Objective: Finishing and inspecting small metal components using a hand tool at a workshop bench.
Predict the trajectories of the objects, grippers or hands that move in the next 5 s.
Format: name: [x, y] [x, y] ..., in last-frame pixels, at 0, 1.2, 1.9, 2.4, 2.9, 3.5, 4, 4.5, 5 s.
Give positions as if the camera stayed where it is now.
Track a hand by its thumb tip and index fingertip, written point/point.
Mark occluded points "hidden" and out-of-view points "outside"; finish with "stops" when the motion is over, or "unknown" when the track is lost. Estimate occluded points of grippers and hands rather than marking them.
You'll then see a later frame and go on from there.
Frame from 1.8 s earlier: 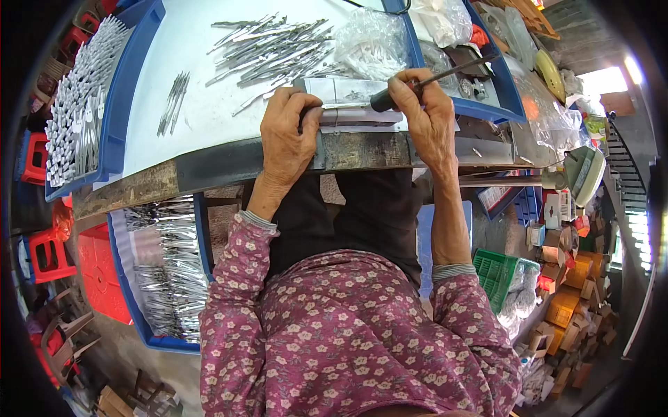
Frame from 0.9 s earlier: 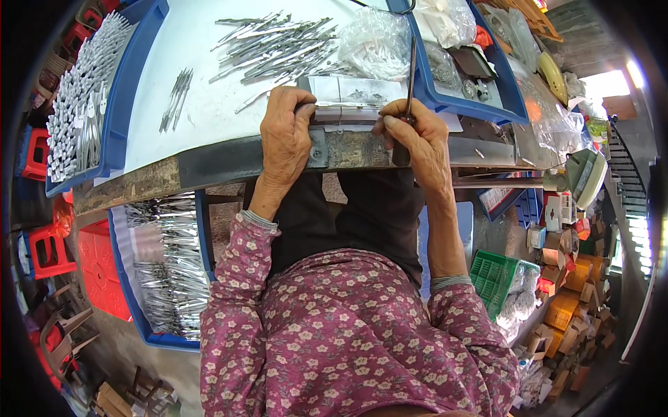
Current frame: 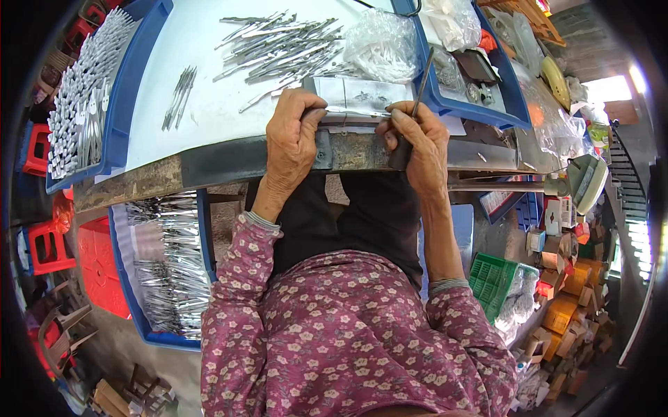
black-handled metal rod tool: [415, 108] hidden [413, 113] [409, 117] [404, 119] [394, 128] stops
slim silver metal component: [353, 113] [354, 119] [352, 120] [351, 123] [348, 124] stops

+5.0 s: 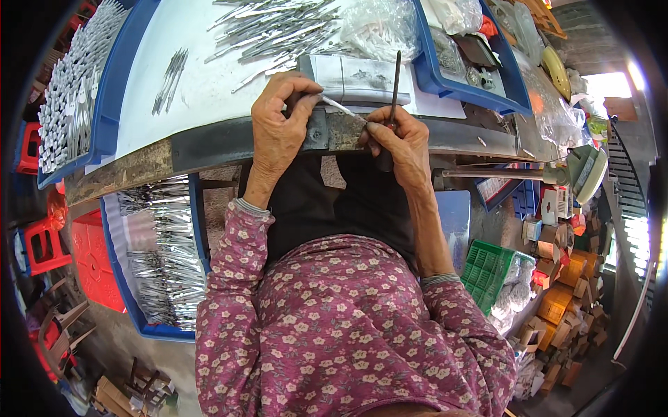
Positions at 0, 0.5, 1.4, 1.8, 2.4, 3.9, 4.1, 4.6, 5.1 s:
black-handled metal rod tool: [392, 109] [410, 98] [436, 61] [416, 40] [389, 33] [438, 69] [441, 69] [447, 63] [404, 17]
slim silver metal component: [341, 107] [349, 99] [365, 76] [356, 81] [349, 83] [197, 76] [161, 86] hidden hidden
left hand: [314, 97]/[314, 92] [313, 94]/[314, 87] [329, 80]/[330, 76] [334, 82]/[334, 79] [336, 78]/[334, 74] [185, 93]/[185, 88] [150, 99]/[149, 96] [209, 79]/[209, 70] [245, 77]/[240, 74]
right hand: [372, 125]/[368, 121] [386, 107]/[383, 105] [412, 71]/[411, 63] [389, 49]/[386, 41] [356, 52]/[365, 47] [412, 64]/[410, 64] [415, 63]/[413, 64] [423, 56]/[420, 58] [402, 26]/[398, 21]

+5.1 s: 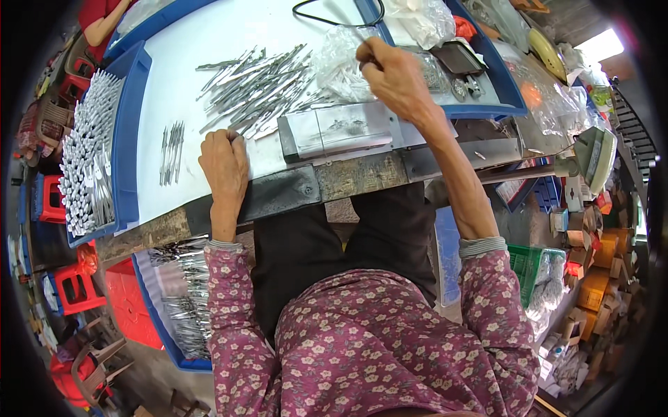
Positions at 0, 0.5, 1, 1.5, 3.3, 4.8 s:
black-handled metal rod tool: [368, 50] [339, 61] [342, 62] [374, 36] hidden [356, 70]
slim silver metal component: hidden hidden [257, 124] [313, 131] [331, 131] [327, 132]
left hand: [239, 139]/[234, 137] [242, 136]/[238, 133] [241, 132]/[242, 130] [288, 130]/[288, 125] [318, 132]/[316, 116] [318, 137]/[316, 132]
right hand: [368, 61]/[365, 56] [354, 72]/[357, 72] [352, 75]/[359, 73] [356, 44]/[359, 49] [370, 138]/[357, 128] [331, 111]/[335, 91]

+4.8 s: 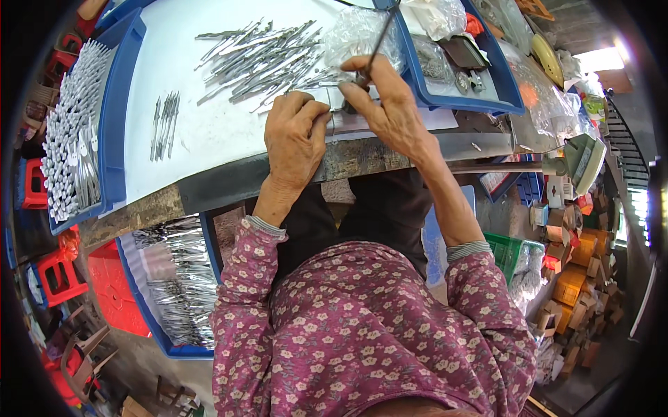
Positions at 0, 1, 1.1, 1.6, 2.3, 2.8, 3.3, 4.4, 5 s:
black-handled metal rod tool: [376, 52] [398, 66] [416, 79] [417, 53] [343, 55] [360, 38] [375, 42] [396, 56] [371, 134]
slim silver metal component: [336, 111] [344, 111] [346, 110] [358, 104] [194, 116] [164, 113] hidden hidden hidden
slim silver metal component: hidden hidden hidden hidden hidden hidden [224, 90] [215, 103] [325, 101]
small white plastic piece: hidden hidden hidden hidden hidden hidden hidden [351, 70] [343, 100]
left hand: [326, 115]/[325, 110] [323, 120]/[322, 115] [323, 118]/[322, 114] [331, 117]/[332, 110] [186, 138]/[184, 137] [164, 131]/[161, 127] [207, 104]/[204, 99] [204, 119]/[198, 114] [303, 101]/[306, 94]
right hand: [347, 90]/[351, 70] [365, 84]/[376, 76] [380, 83]/[391, 77] [401, 54]/[401, 48] [364, 60]/[368, 59] [364, 46]/[371, 43] [361, 64]/[357, 54] [369, 79]/[364, 67] [369, 110]/[356, 93]

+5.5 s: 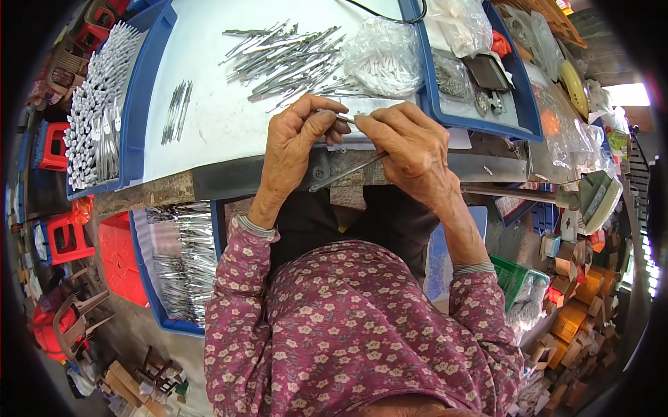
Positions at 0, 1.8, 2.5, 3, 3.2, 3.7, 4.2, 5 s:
black-handled metal rod tool: [367, 163] [422, 93] [396, 46] [364, 58] [364, 56] [388, 32] [384, 54] [380, 84]
slim silver metal component: [343, 119] [362, 117] [369, 114] [216, 105] [193, 107] hidden hidden hidden
small white plastic piece: hidden hidden hidden hidden hidden hidden [369, 64] [352, 97]
left hand: [328, 111]/[342, 109] [334, 124]/[332, 121] [346, 125]/[344, 119] [204, 124]/[202, 121] [185, 125]/[182, 125] [261, 108]/[260, 100] [272, 111]/[272, 104] [247, 116]/[247, 110]
right hand: [383, 138]/[365, 120] [385, 91]/[403, 86] [394, 59]/[393, 52] [384, 62]/[375, 61] [383, 63]/[375, 59] [377, 51]/[381, 43] [367, 75]/[369, 57] [357, 112]/[356, 95]

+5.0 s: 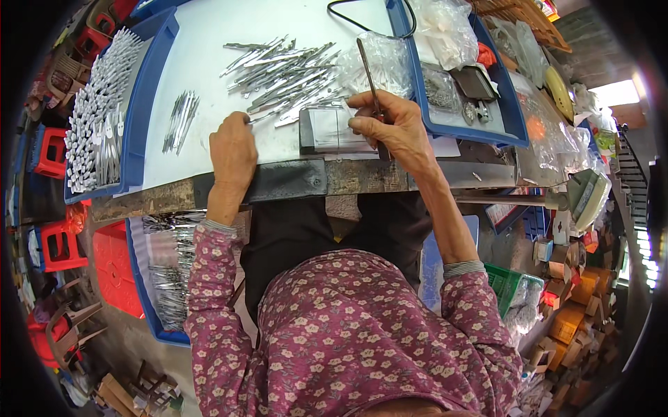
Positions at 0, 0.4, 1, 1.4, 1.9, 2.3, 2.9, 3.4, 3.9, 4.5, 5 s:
black-handled metal rod tool: [374, 96] [364, 117] [351, 182] [364, 172] [375, 129] [383, 94] [387, 102] [385, 109] [408, 104] [418, 69] [368, 76]
slim silver metal component: [265, 116] [283, 123] [329, 137] [336, 135] [355, 127] [347, 131] [348, 128] [348, 134] [355, 133] [361, 126] [213, 126]
small white plastic piece: [348, 108] [340, 118] [334, 139] [342, 137] hidden hidden hidden hidden hidden hidden hidden
left hand: [247, 127]/[247, 121] [260, 127]/[262, 119] [315, 136]/[325, 130] [321, 133]/[329, 126] [335, 131]/[338, 127] [335, 135]/[336, 130] [335, 132]/[338, 128] [336, 132]/[336, 129] [336, 135]/[336, 132] [339, 133]/[339, 127] [201, 146]/[198, 143]
right hand: [352, 122]/[351, 107] [349, 130]/[348, 117] [363, 159]/[348, 143] [374, 157]/[356, 143] [382, 123]/[374, 108] [359, 115]/[359, 100] [356, 119]/[366, 108] [354, 127]/[366, 120] [375, 119]/[387, 116] [400, 84]/[402, 81] [379, 89]/[383, 87]

